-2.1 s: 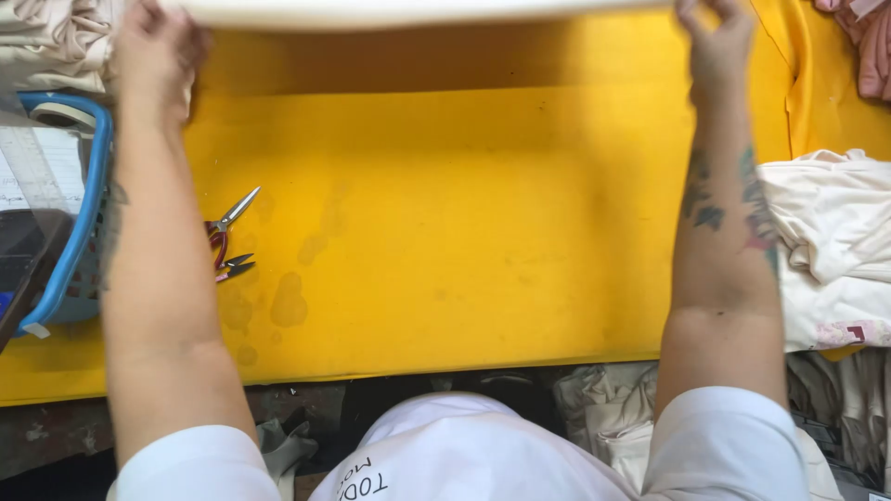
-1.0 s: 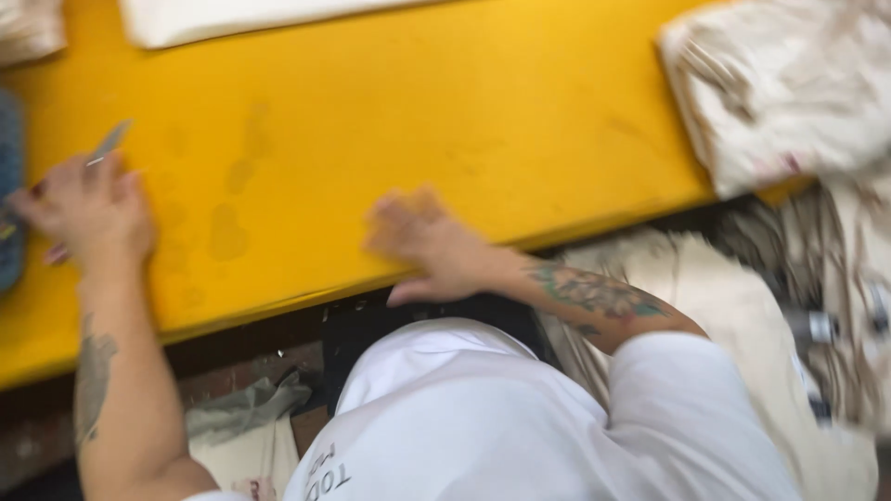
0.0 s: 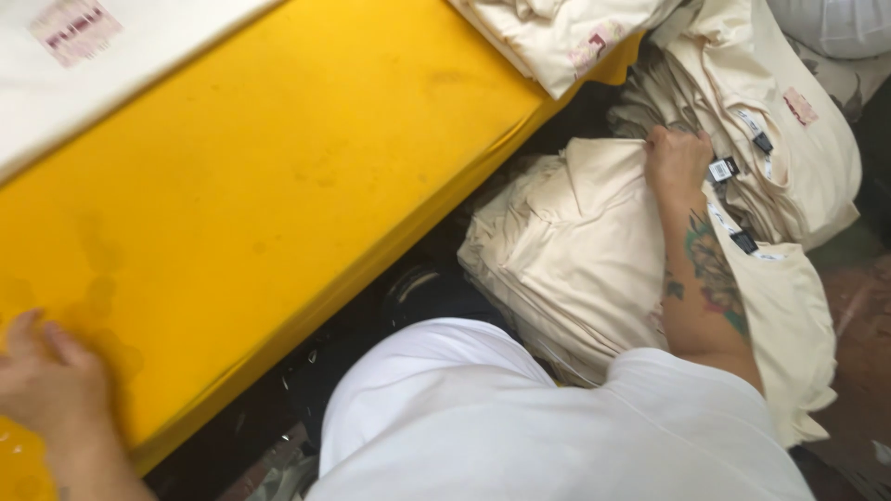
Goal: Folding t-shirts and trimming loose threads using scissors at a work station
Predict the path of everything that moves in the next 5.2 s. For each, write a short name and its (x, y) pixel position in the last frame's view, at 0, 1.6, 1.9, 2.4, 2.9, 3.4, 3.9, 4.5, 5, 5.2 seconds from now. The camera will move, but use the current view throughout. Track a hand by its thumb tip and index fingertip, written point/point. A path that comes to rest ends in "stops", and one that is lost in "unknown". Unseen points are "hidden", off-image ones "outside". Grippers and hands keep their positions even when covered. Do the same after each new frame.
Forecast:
cream t-shirt with black hem tag: (647, 257) (194, 192) (195, 192) (150, 196) (118, 192) (114, 180) (120, 156) (101, 162) (109, 168) (108, 173)
left hand: (69, 321)/(53, 304) outside (189, 357)/(160, 320) (59, 379)/(37, 390) (15, 361)/outside outside outside outside stops
right hand: (646, 142)/(651, 141) (341, 57)/(343, 16) (406, 83)/(397, 54) (387, 72)/(380, 61) outside (385, 8)/(388, 8) (396, 8)/outside (385, 1)/(388, 5) (368, 77)/(361, 37) (366, 76)/(357, 60)

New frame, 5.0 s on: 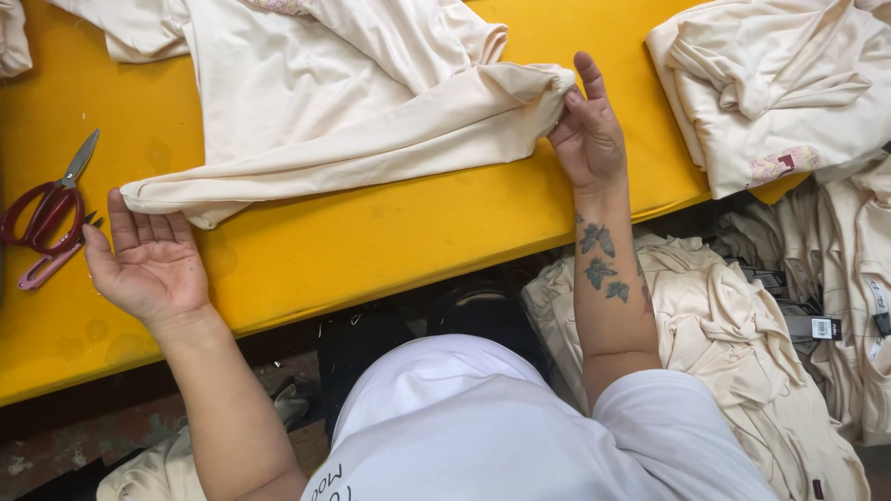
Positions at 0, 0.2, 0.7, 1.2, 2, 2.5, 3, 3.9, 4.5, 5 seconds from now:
cream t-shirt with black hem tag: (348, 97) (347, 101) (349, 109) (349, 111) (343, 112) (342, 115) (341, 116) (358, 121) (360, 135) (367, 148)
red-handled scissors: (53, 199) (53, 199) (55, 198) (75, 161) (403, 168) (396, 173) (396, 174) (148, 177) (74, 240) (74, 240)
left hand: (90, 228)/(115, 196) (94, 226)/(120, 196) (79, 214)/(58, 200) (93, 188)/(78, 184) (391, 200)/(393, 160) (383, 200)/(383, 168) (385, 198)/(385, 168) (157, 204)/(133, 192) (195, 239)/(202, 225) (210, 285)/(206, 264)
right hand: (569, 97)/(581, 56) (570, 97)/(565, 77) (511, 126)/(521, 124) (496, 127)/(501, 109) (479, 139)/(485, 137) (469, 141)/(473, 138) (465, 144)/(469, 141) (576, 115)/(576, 102) (607, 112)/(619, 93) (615, 123)/(629, 119)

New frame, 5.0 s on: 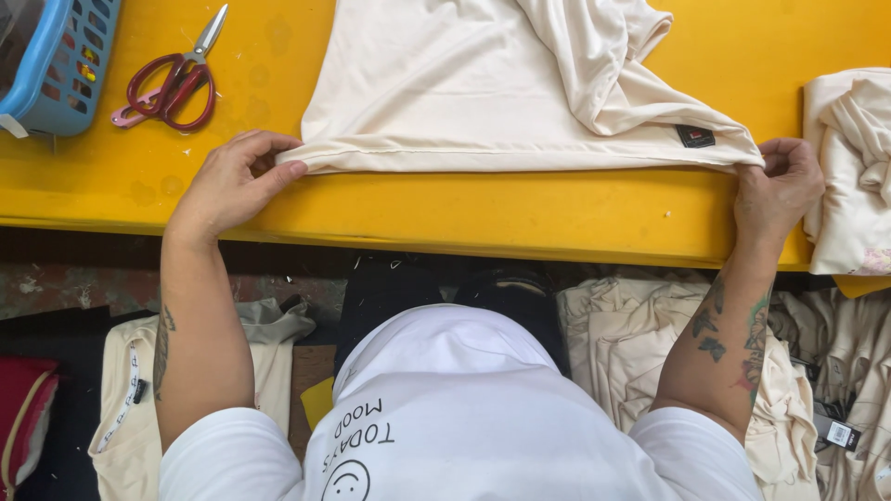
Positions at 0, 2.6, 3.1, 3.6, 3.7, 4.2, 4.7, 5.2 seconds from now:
cream t-shirt with black hem tag: (494, 86) outside outside outside outside outside outside (492, 2)
red-handled scissors: (182, 77) (182, 77) (182, 77) (182, 77) (182, 77) (182, 77) (206, 65) (300, 24)
left hand: (301, 169)/(300, 148) outside outside outside outside (307, 18)/(344, 10) (195, 81)/(177, 57) (325, 59)/(311, 33)
right hand: (744, 151)/(762, 151) (534, 17)/outside unknown

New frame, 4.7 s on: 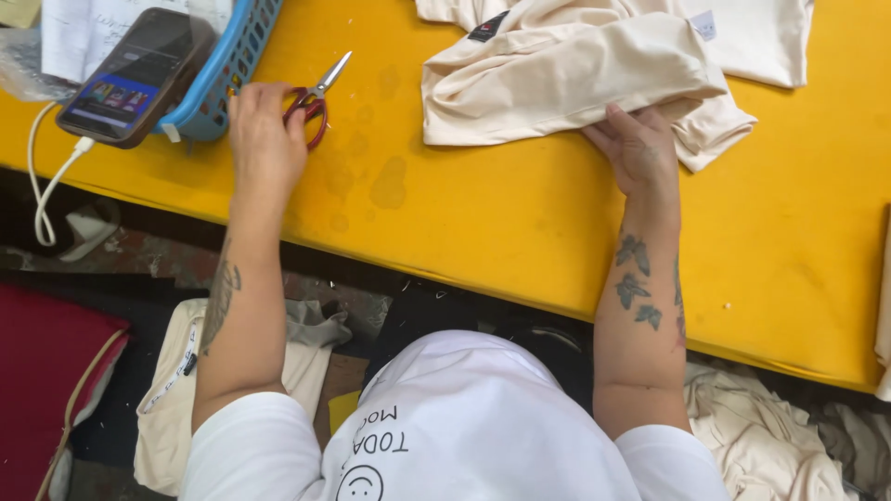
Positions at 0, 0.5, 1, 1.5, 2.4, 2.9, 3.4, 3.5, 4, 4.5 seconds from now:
red-handled scissors: (312, 103) (395, 81) (526, 111) (541, 106) (540, 105) (540, 101) (541, 104) (541, 104) (551, 101) (558, 95)
left hand: (301, 116)/(292, 96) (412, 113)/(405, 90) (492, 134)/(520, 99) (506, 127)/(535, 99) (505, 122)/(523, 106) (507, 126)/(528, 98) (508, 125)/(530, 97) (507, 127)/(534, 95) (517, 127)/(550, 87) (524, 124)/(559, 84)
right hand: (608, 103)/(609, 89) (602, 107)/(604, 92) (610, 93)/(618, 82) (605, 97)/(609, 86) (630, 87)/(641, 70) (633, 86)/(643, 70) stops

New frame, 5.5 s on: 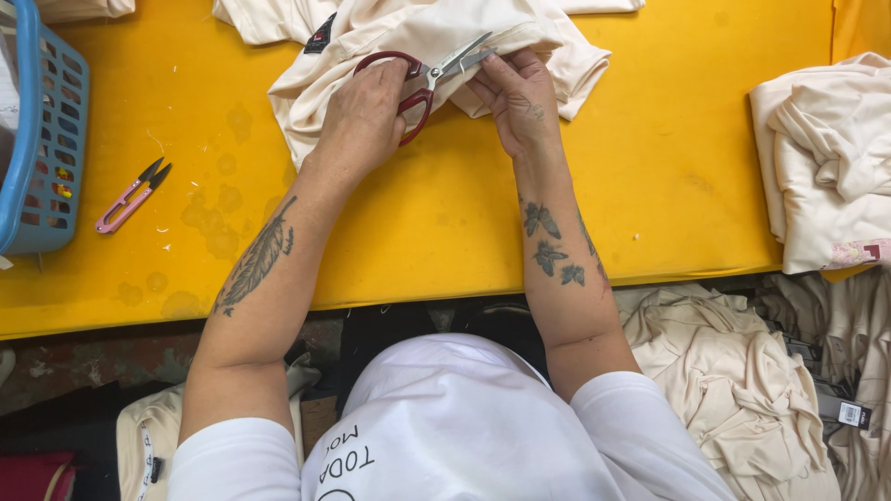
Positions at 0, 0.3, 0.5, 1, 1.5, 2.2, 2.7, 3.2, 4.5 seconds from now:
red-handled scissors: (422, 81) (420, 79) (421, 79) (428, 71) (427, 73) (268, 77) (320, 103) (368, 119) (380, 123)
left hand: (387, 117)/(404, 80) (380, 113)/(394, 90) (381, 115)/(399, 85) (393, 110)/(411, 68) (389, 108)/(406, 81) (279, 103)/(261, 71) (317, 143)/(312, 102) (354, 155)/(354, 116) (357, 157)/(368, 117)
right hand: (485, 56)/(484, 39) (483, 54)/(483, 37) (490, 48)/(493, 30) (491, 51)/(492, 33) (486, 51)/(489, 36) (480, 57)/(489, 46) (473, 64)/(474, 52) (446, 94)/(449, 69) (444, 87)/(446, 72)

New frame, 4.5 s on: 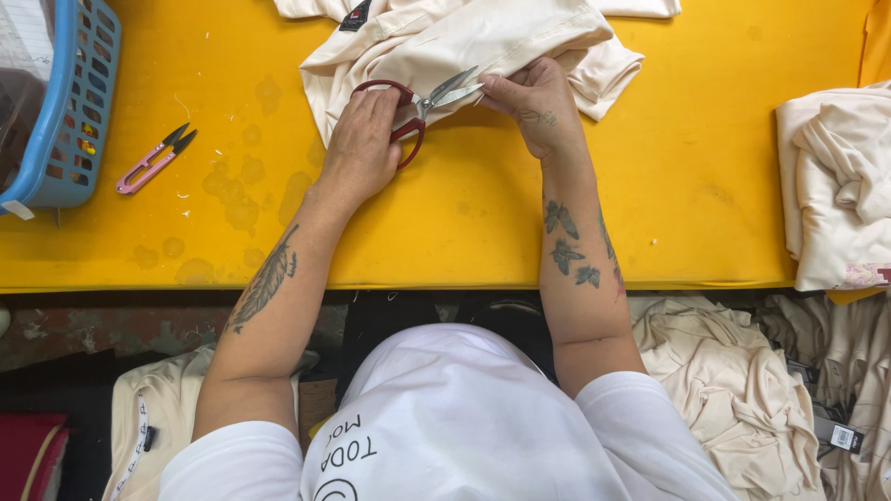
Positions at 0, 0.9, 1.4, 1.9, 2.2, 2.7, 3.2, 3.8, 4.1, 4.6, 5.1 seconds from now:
cream t-shirt with black hem tag: (466, 53) (465, 53) (464, 53) (466, 53) (466, 53) (466, 53) (465, 51) (449, 32) (438, 33) (435, 21) outside
red-handled scissors: (412, 110) (418, 102) (422, 100) (425, 99) (425, 99) (426, 94) (427, 94) (241, 42) (219, 70) stops
left hand: (385, 142)/(401, 103) (390, 135)/(403, 93) (396, 134)/(409, 95) (396, 133)/(409, 94) (397, 129)/(411, 94) (396, 127)/(411, 90) (400, 123)/(410, 98) (245, 53)/(217, 36) (322, 49)/(305, 28) (353, 69)/(346, 64) (375, 85)/(358, 76)
right hand: (481, 79)/(483, 65) (484, 76)/(492, 59) (483, 77)/(490, 60) (485, 75)/(495, 55) (483, 75)/(493, 56) (493, 66)/(501, 49) (492, 66)/(500, 49) (479, 80)/(490, 65) (503, 68)/(521, 55) (509, 83)/(540, 64) (618, 45)/(627, 50)

